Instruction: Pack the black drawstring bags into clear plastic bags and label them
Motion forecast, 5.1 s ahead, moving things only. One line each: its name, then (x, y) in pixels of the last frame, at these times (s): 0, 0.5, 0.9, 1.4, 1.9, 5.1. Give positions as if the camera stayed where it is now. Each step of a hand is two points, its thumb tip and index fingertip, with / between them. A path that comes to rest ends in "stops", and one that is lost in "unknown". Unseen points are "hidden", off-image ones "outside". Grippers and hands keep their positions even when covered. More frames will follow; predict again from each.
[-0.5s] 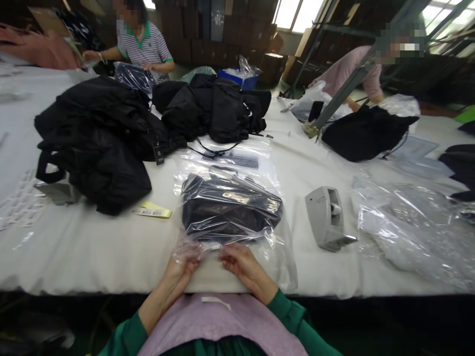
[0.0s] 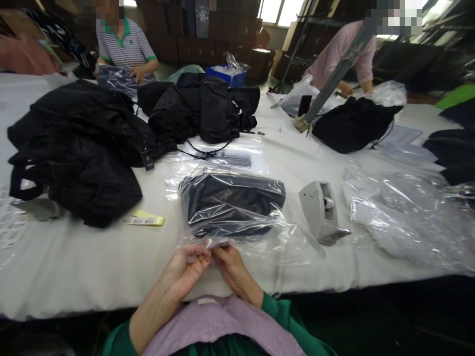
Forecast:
black drawstring bag: (232, 206) (229, 212) (228, 214) (227, 216) (229, 206) (224, 194)
clear plastic bag: (234, 218) (229, 226) (227, 238) (227, 238) (229, 227) (228, 200)
left hand: (203, 244)/(197, 240) (189, 259)/(183, 251) (171, 306)/(158, 310) (203, 261)/(202, 258) (207, 250)/(202, 243) (229, 200)/(245, 188)
right hand: (212, 247)/(211, 238) (238, 255)/(241, 258) (234, 266)/(234, 270) (233, 260)/(234, 265) (225, 248)/(227, 251) unknown

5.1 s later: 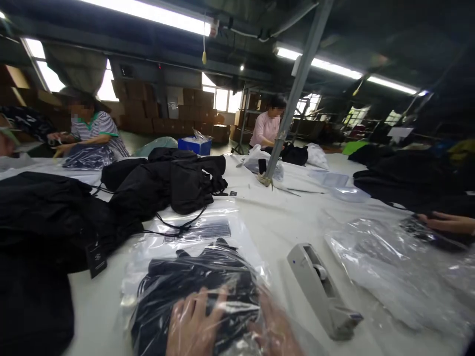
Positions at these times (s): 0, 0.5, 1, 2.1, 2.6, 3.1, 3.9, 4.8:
black drawstring bag: (197, 302) (192, 303) (189, 312) (189, 308) (192, 310) (195, 315) stops
clear plastic bag: (204, 311) (213, 344) outside outside outside outside outside (199, 347)
left hand: (205, 312)/(223, 286) (203, 313)/(210, 293) outside unknown

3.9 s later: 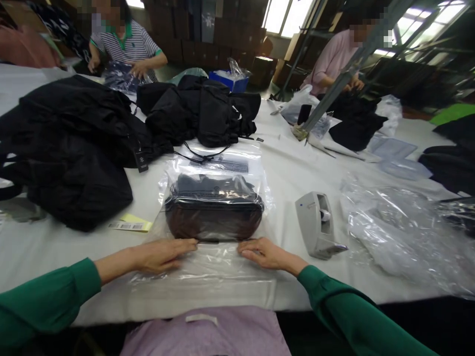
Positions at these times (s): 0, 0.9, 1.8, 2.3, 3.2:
clear plastic bag: (212, 233) (215, 226) (216, 211) stops
left hand: (178, 264)/(196, 249) (172, 288)/(188, 244) (171, 200)/(177, 196) (170, 201)/(176, 197) (169, 206)/(163, 212)

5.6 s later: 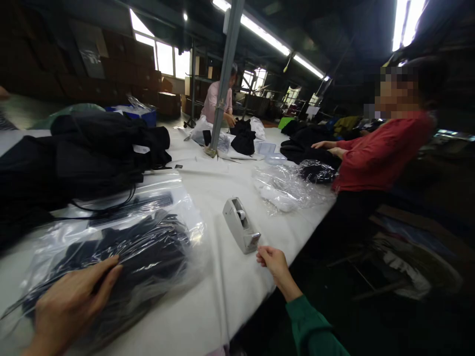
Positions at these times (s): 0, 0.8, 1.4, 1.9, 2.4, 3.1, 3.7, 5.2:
black drawstring bag: (119, 272) (104, 272) (104, 264) (104, 258) (102, 257) (100, 269) (102, 269) hidden
clear plastic bag: (122, 279) (109, 280) (105, 271) (106, 264) (103, 263) (101, 276) (104, 276) hidden
left hand: (116, 269)/(114, 255) (112, 263)/(115, 256) (109, 262)/(115, 255) (110, 261)/(115, 254) (114, 258)/(118, 253) (31, 293)/(19, 307) (42, 298)/(33, 294) unknown
right hand: (257, 246)/(257, 252) (216, 245)/(219, 246) (157, 237)/(162, 238) (157, 239)/(144, 235) (146, 226)/(150, 221) (155, 252)/(137, 235) (152, 252)/(140, 234) (254, 208)/(250, 209)

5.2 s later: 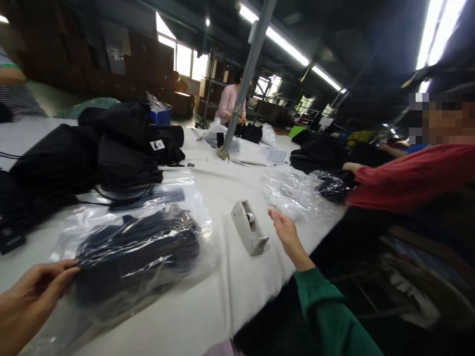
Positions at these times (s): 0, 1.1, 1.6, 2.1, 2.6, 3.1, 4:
black drawstring bag: hidden hidden (139, 255) (134, 253) (116, 264) (124, 261) (132, 247)
clear plastic bag: hidden hidden (140, 263) (136, 261) (116, 272) (123, 268) (128, 257)
right hand: (267, 212)/(261, 212) (264, 249)/(265, 255) (263, 243)/(263, 247) unknown

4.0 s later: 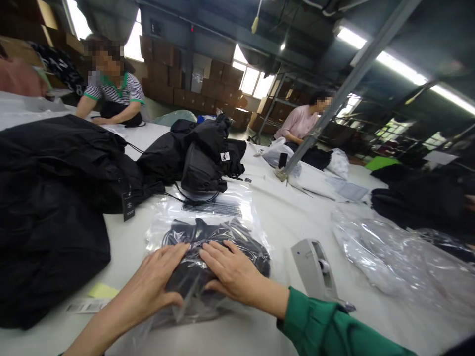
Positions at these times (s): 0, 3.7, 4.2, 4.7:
black drawstring bag: (215, 265) hidden hidden (241, 315)
clear plastic bag: (212, 274) hidden hidden (241, 315)

